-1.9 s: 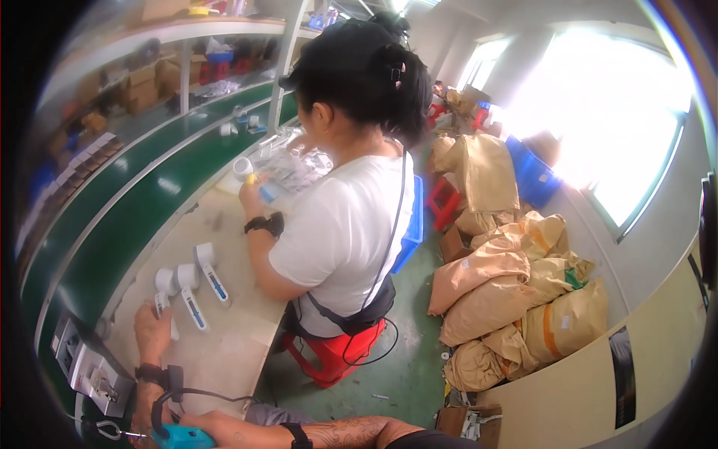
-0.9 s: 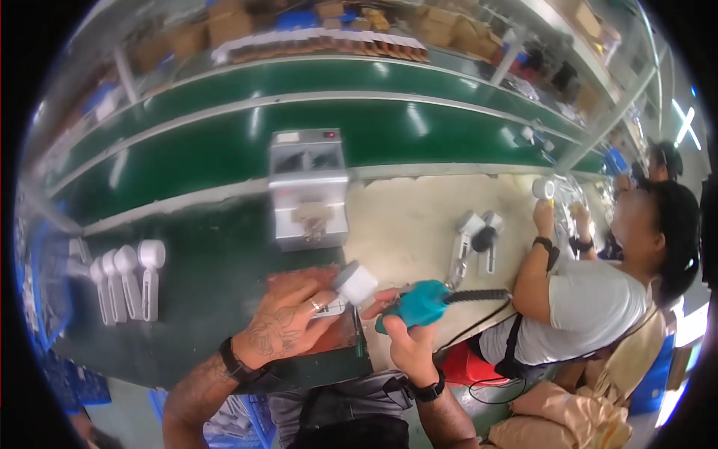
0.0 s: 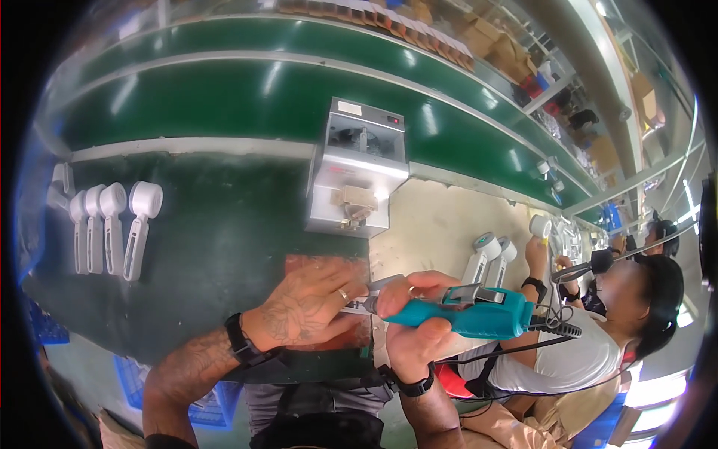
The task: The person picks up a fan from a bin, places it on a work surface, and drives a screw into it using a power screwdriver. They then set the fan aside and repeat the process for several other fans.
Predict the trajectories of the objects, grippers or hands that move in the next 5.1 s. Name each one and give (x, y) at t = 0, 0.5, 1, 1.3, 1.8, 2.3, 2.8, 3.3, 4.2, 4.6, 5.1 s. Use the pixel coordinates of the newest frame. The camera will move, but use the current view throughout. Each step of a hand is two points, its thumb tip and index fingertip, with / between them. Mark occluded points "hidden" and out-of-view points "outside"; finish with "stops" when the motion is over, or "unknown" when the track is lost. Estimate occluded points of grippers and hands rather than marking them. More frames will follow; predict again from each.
teal power screwdriver: (460, 313) (457, 311) (472, 305) (449, 199) (414, 186) (450, 262) (440, 256) (423, 178) (452, 287) (448, 287) (487, 369)
white handheld fan: (361, 303) (359, 303) (362, 298) (364, 297) (357, 293) (361, 294) (363, 295) (355, 293) (360, 294) (359, 292) (360, 334)
left hand: (349, 319)/(357, 293) (349, 320)/(343, 304) (352, 312)/(360, 287) (356, 310)/(362, 278) (351, 307)/(361, 280) (349, 305)/(359, 282) (352, 307)/(359, 277) (346, 304)/(358, 274) (345, 302)/(360, 279) (346, 302)/(362, 273) (331, 350)/(345, 337)
right hand: (447, 335)/(417, 274) (434, 329)/(406, 270) (460, 327)/(424, 263) (429, 196)/(405, 172) (383, 181)/(371, 179) (417, 274)/(400, 239) (407, 265)/(396, 253) (393, 174)/(384, 165) (422, 303)/(404, 266) (416, 299)/(401, 275) (494, 388)/(452, 349)

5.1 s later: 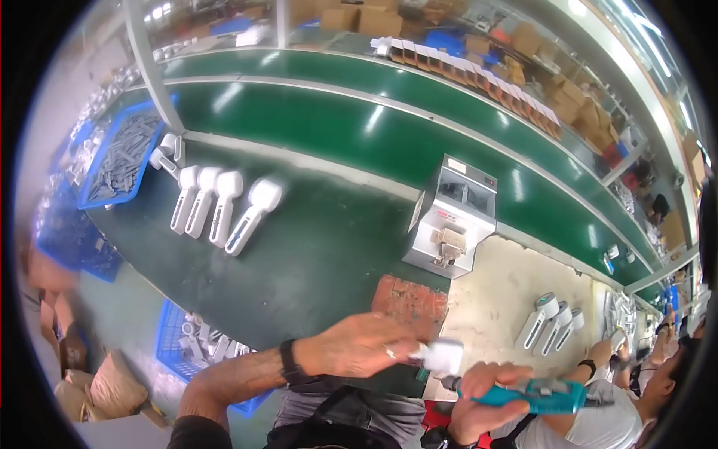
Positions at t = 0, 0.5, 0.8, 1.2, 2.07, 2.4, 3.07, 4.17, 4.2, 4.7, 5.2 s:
teal power screwdriver: (527, 395) (508, 410) (499, 418) (508, 408) (508, 226) (506, 242) (517, 293) (508, 255) (519, 268) (515, 314) (503, 321)
white handheld fan: (426, 356) (257, 214) stops
white handheld fan: (538, 319) (538, 319) (538, 319) (524, 325) (434, 314) (436, 314) (443, 316) (437, 315) stops
left hand: (398, 362)/(415, 352) (393, 271)/(401, 249) (537, 327)/(528, 309) (516, 332)/(514, 319) (433, 331)/(444, 305) (430, 330)/(442, 300) (433, 332)/(443, 304) (431, 329)/(443, 302) stops
right hand: (529, 410)/(503, 375) (480, 416)/(481, 392) (475, 429)/(469, 398) (491, 414)/(486, 387) (489, 221)/(480, 214) (480, 235)/(472, 232) (493, 292)/(482, 282) (491, 253)/(481, 245) (496, 265)/(485, 252) (493, 319)/(482, 297) (469, 319)/(466, 309)

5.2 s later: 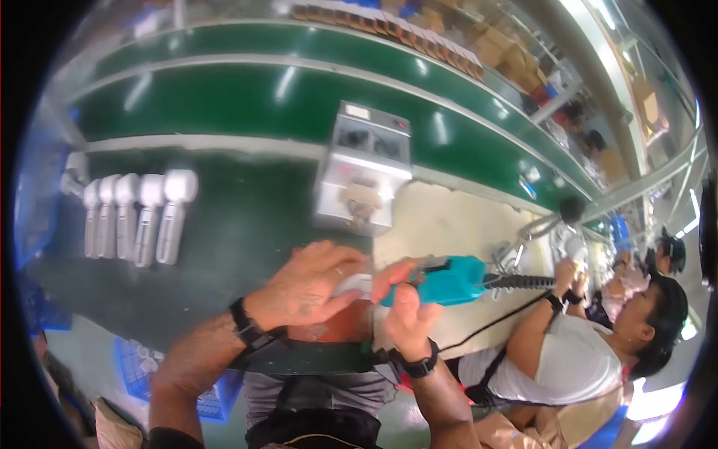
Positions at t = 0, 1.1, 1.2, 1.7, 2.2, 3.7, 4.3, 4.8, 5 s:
teal power screwdriver: (438, 283) hidden hidden hidden (453, 375) (477, 321) (466, 294) (460, 298) (460, 299)
white handheld fan: (359, 286) (214, 238) (213, 238) (208, 228) (195, 230) (204, 237) stops
white handheld fan: hidden hidden hidden hidden (480, 279) (383, 298) (370, 298) stops
left hand: (355, 296)/(367, 271) (218, 258)/(205, 244) (218, 256)/(205, 242) (213, 248)/(201, 234) (193, 251)/(183, 238) (370, 308)/(372, 287) (369, 313)/(371, 288) (367, 310)/(361, 297) (365, 311)/(362, 298)
right hand: (395, 289)/(391, 275) (440, 376)/(421, 354) (441, 368)/(423, 351) (425, 349)/(422, 343) (439, 394)/(419, 360) (464, 339)/(436, 287) (456, 311)/(426, 265) (437, 316)/(417, 265) (436, 316)/(418, 267)

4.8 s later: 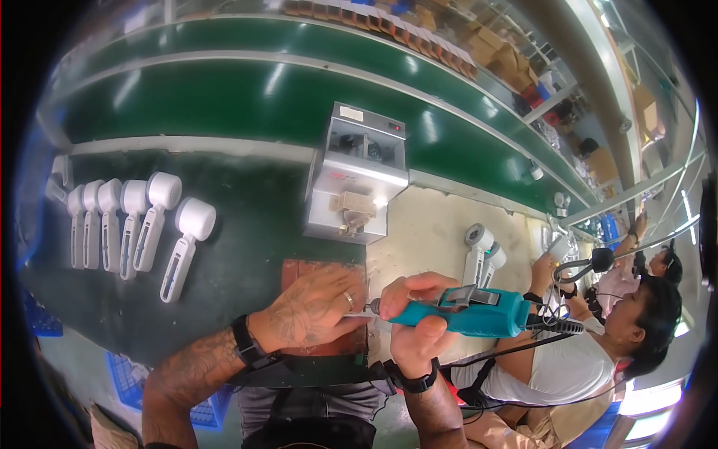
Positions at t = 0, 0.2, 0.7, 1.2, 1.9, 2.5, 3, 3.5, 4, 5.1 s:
teal power screwdriver: (460, 313) (460, 314) (482, 253) (417, 181) (448, 254) (427, 239) (422, 166) (451, 235) (459, 284) (449, 274)
white handheld fan: (363, 314) (363, 314) (366, 293) (351, 288) (358, 291) (368, 286) (342, 293) (357, 292) stops
left hand: (360, 320)/(353, 307) (357, 320)/(355, 307) (358, 298)/(358, 274) (352, 302)/(354, 278) (355, 304)/(354, 280) (369, 295)/(365, 262) (350, 302)/(353, 276) (348, 298)/(356, 273) (348, 300)/(358, 274) (344, 294)/(360, 269)
right hand: (438, 334)/(413, 277) (436, 335)/(414, 279) (466, 264)/(430, 220) (393, 181)/(377, 177) (420, 264)/(402, 238) (432, 230)/(401, 238) (409, 154)/(387, 153) (422, 236)/(398, 222) (434, 301)/(412, 260) (403, 287)/(390, 271)

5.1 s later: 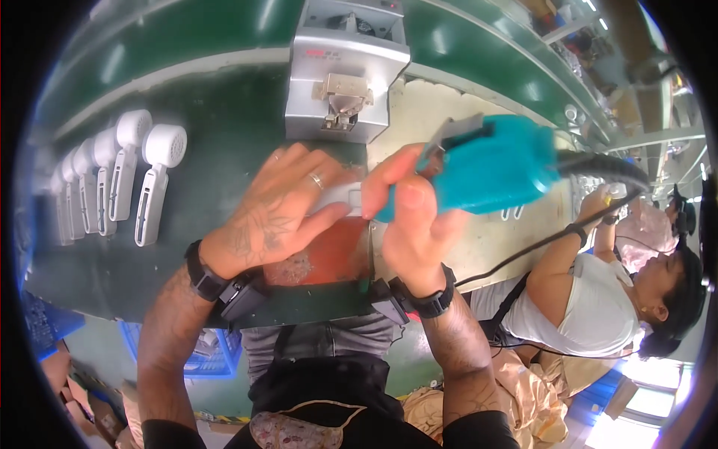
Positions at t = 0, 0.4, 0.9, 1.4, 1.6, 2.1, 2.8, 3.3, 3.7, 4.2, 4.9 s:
teal power screwdriver: (471, 171) (518, 305) (519, 336) (507, 341) (490, 333) (479, 337) (481, 295) (505, 277) (490, 274) (473, 216) (403, 49)
white handheld fan: (350, 200) (365, 269) (367, 265) (179, 187) (146, 180) (152, 191) stops
white handheld fan: (498, 161) (498, 161) (498, 161) (498, 161) (498, 161) (498, 161) (373, 216) (355, 230) (370, 242) (337, 227) (331, 222)
left hand: (335, 208)/(353, 174) (347, 288)/(352, 260) (348, 291)/(354, 257) (166, 221)/(157, 201) (152, 210)/(138, 189) (500, 171)/(478, 154) (359, 231)/(361, 205) (344, 231)/(338, 210) (360, 250)/(357, 222) (333, 233)/(335, 205) (342, 239)/(343, 204)
right hand: (403, 186)/(388, 170) (528, 325)/(464, 279) (509, 365)/(476, 309) (488, 361)/(465, 313) (467, 360)/(443, 303) (437, 350)/(444, 315) (468, 327)/(426, 270) (479, 327)/(418, 223) (440, 289)/(413, 257) (439, 236)/(410, 211) (358, 46)/(350, 53)

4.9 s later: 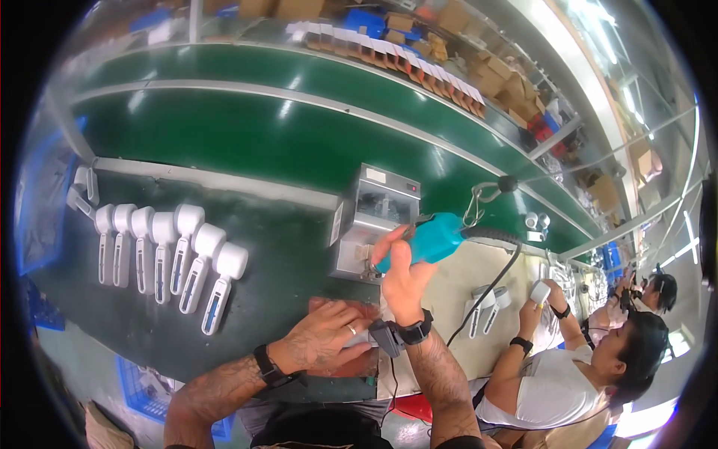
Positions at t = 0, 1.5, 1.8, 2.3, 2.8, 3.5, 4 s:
teal power screwdriver: (424, 242) (441, 302) (435, 249) (459, 322) (445, 335) (465, 350) (460, 402)
white handheld fan: (363, 336) (376, 339) (369, 339) (378, 337) (377, 338) (386, 348) (377, 356)
left hand: (366, 346)/(368, 323) (366, 345)/(373, 323) (364, 345)/(369, 322) (367, 341)/(373, 320) (363, 344)/(373, 322) (362, 346)/(371, 329) (339, 365)/(349, 354)
right hand: (401, 242)/(391, 234) (419, 306)/(407, 293) (412, 248)/(402, 236) (440, 328)/(423, 302) (424, 347)/(409, 322) (445, 357)/(424, 332) (443, 414)/(431, 381)

